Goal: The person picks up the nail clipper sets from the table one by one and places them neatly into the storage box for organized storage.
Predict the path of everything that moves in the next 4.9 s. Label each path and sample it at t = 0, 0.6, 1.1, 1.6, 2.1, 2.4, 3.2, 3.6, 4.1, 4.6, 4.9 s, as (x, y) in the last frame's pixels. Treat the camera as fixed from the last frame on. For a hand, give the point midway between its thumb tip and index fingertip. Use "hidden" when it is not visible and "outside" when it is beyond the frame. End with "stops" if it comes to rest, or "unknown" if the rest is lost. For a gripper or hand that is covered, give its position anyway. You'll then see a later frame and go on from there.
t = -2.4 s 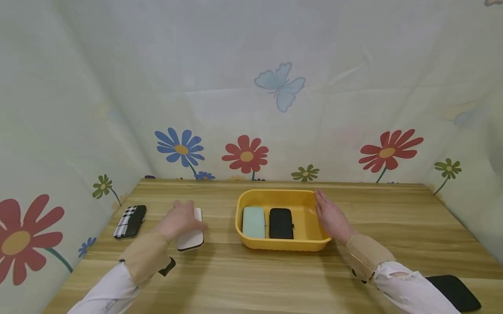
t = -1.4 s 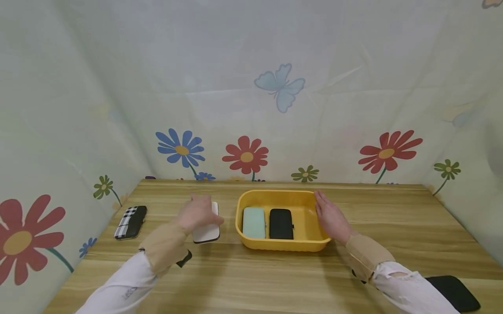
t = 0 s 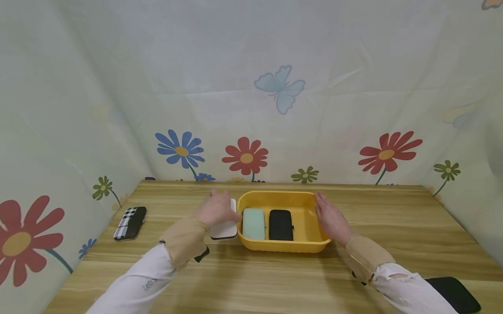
pale pink nail clipper case: (224, 221) (233, 219) (242, 219) (250, 219) (262, 219) (270, 219) (289, 222) (295, 223) (300, 223) (305, 224) (308, 226)
left hand: (239, 207) (247, 207) (255, 206) (264, 207) (275, 207) (283, 207) (300, 207) (304, 206) (308, 206) (312, 208) (314, 209)

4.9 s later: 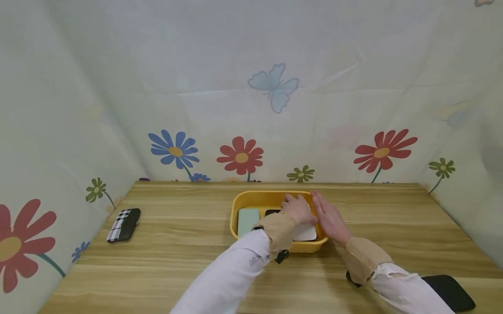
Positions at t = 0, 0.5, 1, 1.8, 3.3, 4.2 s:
left hand: (309, 208) (309, 211) (309, 211) (311, 211) (304, 212) (282, 220)

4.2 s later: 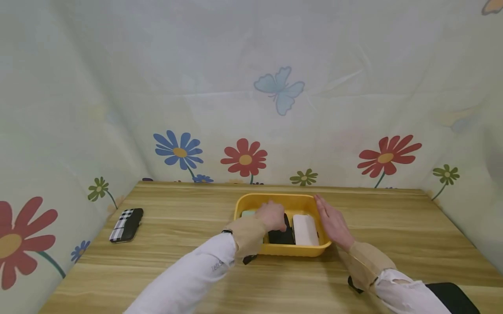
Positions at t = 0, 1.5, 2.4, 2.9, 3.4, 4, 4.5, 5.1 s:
left hand: (285, 223) (242, 206) (203, 206) (187, 212) (162, 217) (142, 221) (136, 221) (136, 223)

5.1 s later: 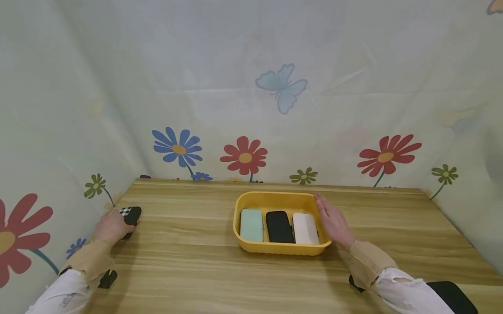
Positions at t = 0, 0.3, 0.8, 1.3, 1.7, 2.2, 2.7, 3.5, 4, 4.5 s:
black and white plaid nail clipper case: (127, 222) (126, 226) (127, 231) (134, 226) (146, 222) (157, 222) (173, 218) (199, 210) (207, 209) (219, 208)
left hand: (133, 221) (132, 226) (132, 228) (141, 229) (150, 224) (161, 224) (177, 221) (202, 213) (210, 210) (222, 208)

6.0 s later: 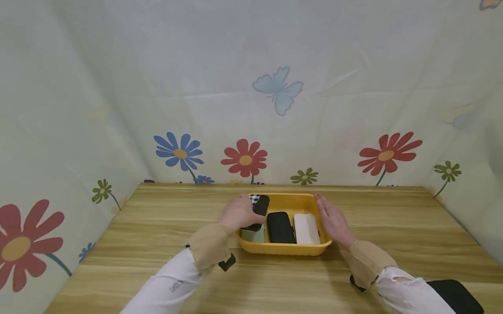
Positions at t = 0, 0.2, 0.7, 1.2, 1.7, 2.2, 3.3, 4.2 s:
black and white plaid nail clipper case: (255, 212) (257, 215) (261, 218) (259, 221) (257, 222) stops
left hand: (260, 210) (262, 212) (265, 216) (266, 219) (266, 218) (265, 221) (249, 199) (246, 202)

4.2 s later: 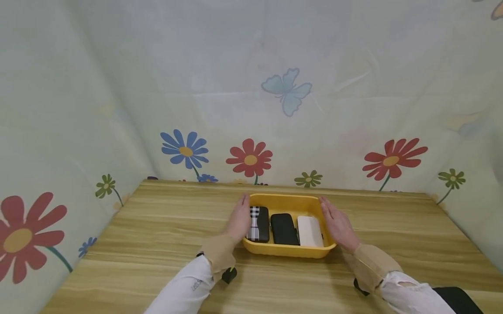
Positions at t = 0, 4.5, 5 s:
black nail clipper case: (461, 303) (428, 285) (413, 267)
right hand: (323, 199) (415, 257) (401, 239)

